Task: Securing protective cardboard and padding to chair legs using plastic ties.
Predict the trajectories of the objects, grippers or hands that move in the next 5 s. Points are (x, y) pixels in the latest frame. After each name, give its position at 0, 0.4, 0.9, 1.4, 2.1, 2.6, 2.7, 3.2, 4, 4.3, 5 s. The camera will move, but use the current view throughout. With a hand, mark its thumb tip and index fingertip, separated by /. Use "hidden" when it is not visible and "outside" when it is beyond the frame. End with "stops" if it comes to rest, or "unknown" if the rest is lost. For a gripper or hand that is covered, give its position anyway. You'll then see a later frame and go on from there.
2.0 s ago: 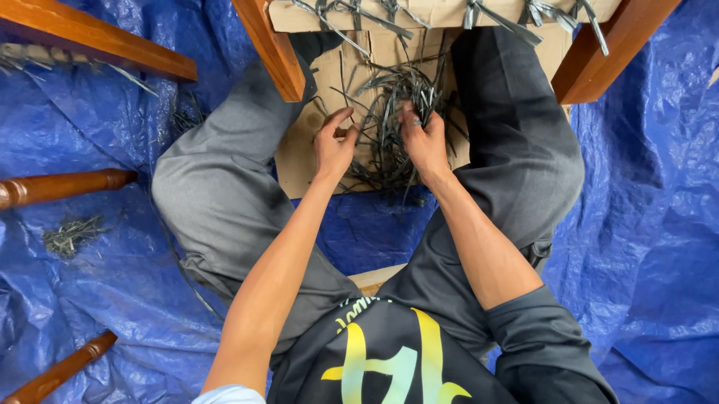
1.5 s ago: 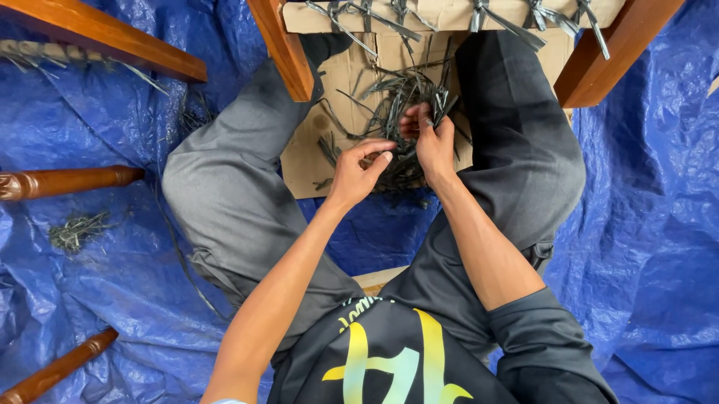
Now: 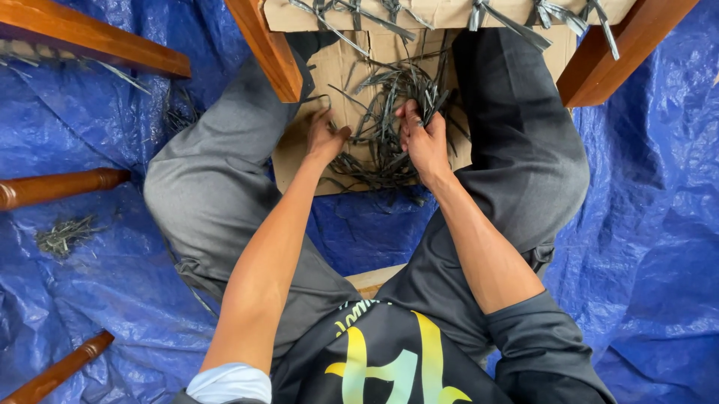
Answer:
large bundle of dark plastic ties: (425, 114) (416, 115) (411, 117) (407, 125) (415, 137) (423, 136) (417, 139) (436, 127) (435, 126) (432, 128) (431, 115)
small bunch of dark plastic ties: (344, 165) (344, 165) (344, 165) (344, 165) (344, 165) (329, 164) (327, 164) (320, 163) (326, 160) (329, 162) (340, 134)
left hand: (349, 129)/(332, 111) (373, 155)/(374, 126) (383, 166)/(389, 150) (384, 165)/(390, 156) (417, 178)/(401, 136) (349, 145)/(349, 128) (325, 138)/(320, 119) (331, 159)/(318, 156) (333, 166)/(328, 167) (337, 168)/(323, 163) (352, 133)/(350, 131)
right hand: (408, 104)/(399, 118) (405, 113)/(399, 117) (396, 108)/(396, 123) (384, 117)/(387, 132) (410, 104)/(406, 129) (457, 86)/(445, 116) (464, 85)/(449, 112) (467, 84)/(450, 111) (451, 86)/(440, 114) (447, 89)/(437, 117) (421, 96)/(421, 123)

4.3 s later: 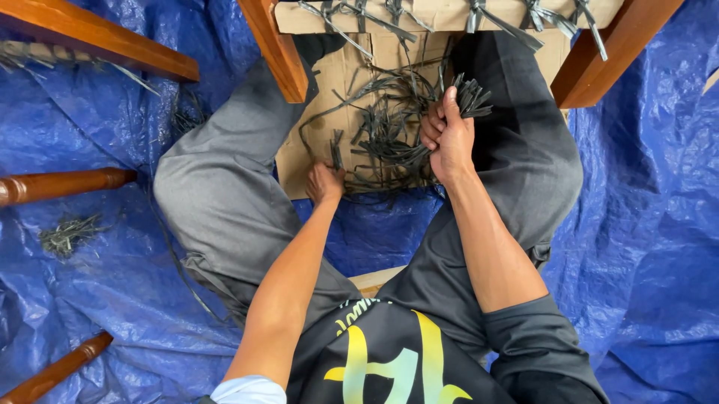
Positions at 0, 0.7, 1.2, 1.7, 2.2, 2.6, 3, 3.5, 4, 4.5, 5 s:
large bundle of dark plastic ties: (438, 126) (437, 113) (421, 117) (418, 120) (421, 116) (424, 116) (426, 112) (422, 116) (428, 115) stops
small bunch of dark plastic ties: (336, 159) (346, 125) (363, 125) (368, 126) (360, 124) (371, 126) (372, 127) (375, 129) (369, 128) (372, 129) (375, 130)
left hand: (343, 169)/(329, 164) (358, 132)/(357, 130) (376, 131)/(372, 133) (382, 135)/(376, 135) (378, 130)/(379, 127) (381, 132)/(382, 143) (384, 136)/(381, 143) (389, 144)/(379, 146) (382, 137)/(382, 145) (384, 140)/(382, 152) (387, 141)/(388, 145)
right hand: (453, 88)/(443, 115) (427, 95)/(427, 121) (390, 119)/(398, 128) (387, 122)/(391, 128) (400, 112)/(395, 128) (404, 109)/(397, 123) (407, 108)/(403, 117) (389, 115)/(393, 111) (407, 106)/(402, 121) (411, 105)/(408, 121) (414, 103)/(409, 119)

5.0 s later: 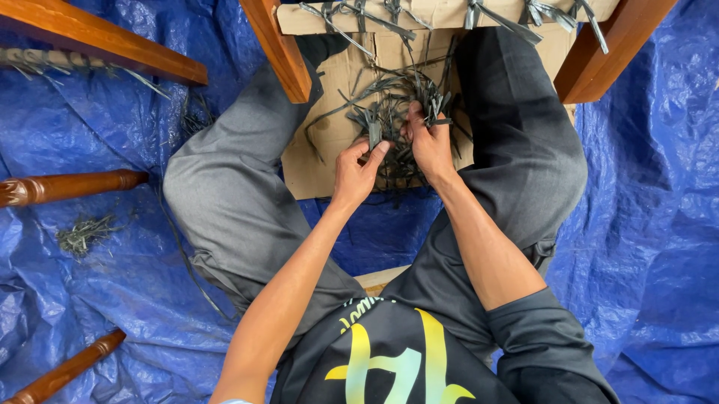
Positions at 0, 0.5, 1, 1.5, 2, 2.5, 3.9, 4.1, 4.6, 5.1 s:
large bundle of dark plastic ties: (428, 114) (422, 116) (423, 116) (416, 117) (405, 124) (406, 125) (424, 120) (424, 120) (422, 119) (436, 118)
single dark plastic tie: (310, 125) (310, 125) (310, 125) (310, 125) (310, 125) (310, 125) (310, 125) (312, 130) (324, 131) (309, 139)
left hand: (386, 143)/(388, 147) (389, 147)/(391, 147) (386, 145)/(391, 148) (381, 141)/(389, 151) (384, 141)/(388, 157) (384, 144)/(381, 159) (336, 168)/(317, 150) (335, 165)/(316, 149) (326, 140)/(322, 137) (309, 132)/(306, 126)
right hand: (413, 104)/(409, 121) (395, 113)/(389, 118) (401, 111)/(400, 125) (396, 113)/(394, 126) (381, 125)/(385, 135) (382, 126)/(385, 133) (415, 107)/(402, 126) (412, 107)/(403, 125) (399, 109)/(405, 122) (424, 101)/(420, 125)

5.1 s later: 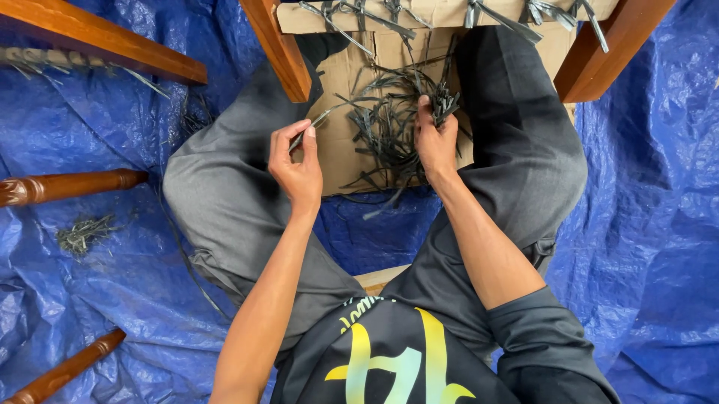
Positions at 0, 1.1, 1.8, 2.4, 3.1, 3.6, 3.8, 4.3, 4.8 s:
large bundle of dark plastic ties: (436, 114) (417, 118) (424, 114) (425, 110) (428, 112) (429, 109) (431, 107) (430, 109) (443, 108)
left hand: (310, 128)/(307, 123) (397, 137)/(391, 116) (356, 136)/(346, 123) (335, 104)/(322, 78) (343, 112)/(335, 87) (327, 107)/(317, 81) (327, 110)/(325, 86) (403, 133)/(408, 114) (418, 113)/(432, 95)
right hand: (424, 98)/(420, 123) (398, 113)/(395, 130) (419, 98)/(418, 100) (414, 100)/(410, 111) (416, 98)/(409, 116) (416, 93)/(410, 116) (417, 92)/(411, 115) (418, 88)/(406, 104) (437, 83)/(416, 89)

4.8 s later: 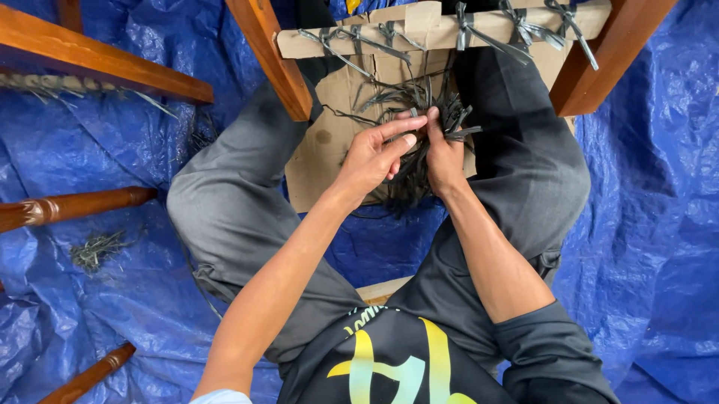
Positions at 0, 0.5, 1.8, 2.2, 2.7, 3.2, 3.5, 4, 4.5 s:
large bundle of dark plastic ties: (438, 132) (439, 131) (447, 144) (443, 142) (414, 138) (409, 143) (423, 139) (437, 140) (440, 142)
left hand: (413, 139)/(426, 122) (412, 130)/(411, 102) (337, 206)/(339, 202) (339, 167)/(333, 167) (363, 162)/(360, 147) (387, 155)/(382, 148) (368, 171)/(364, 159) (363, 223)/(361, 210) (344, 176)/(346, 169)
right hand: (432, 110)/(411, 116) (428, 112)/(422, 133) (448, 104)/(455, 122) (440, 103)/(447, 128) (397, 124)/(392, 141) (386, 133)/(385, 144) (414, 116)/(405, 136) (431, 112)/(420, 134) (437, 108)/(429, 128)

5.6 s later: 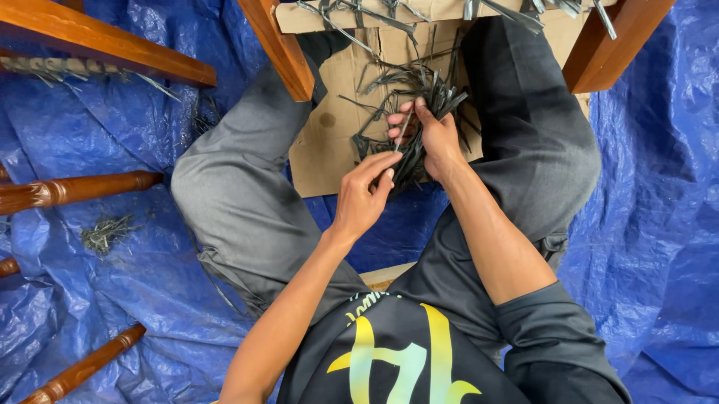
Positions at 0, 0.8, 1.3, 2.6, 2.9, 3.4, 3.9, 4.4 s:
large bundle of dark plastic ties: (429, 123) (442, 126) (444, 125) (437, 111) (425, 111) (429, 112) (453, 110) (457, 114)
left hand: (389, 172)/(397, 153) (387, 204)/(394, 194) (353, 154)/(354, 142) (374, 119)/(373, 109) (377, 129)/(381, 120) (399, 140)/(404, 132) (400, 157)/(396, 137) (361, 165)/(363, 146)
right hand: (421, 98)/(405, 108) (448, 85)/(436, 103) (435, 83)/(443, 105) (422, 84)/(428, 108) (405, 99)/(401, 113) (410, 93)/(412, 98) (449, 79)/(442, 101) (460, 76)/(450, 98)

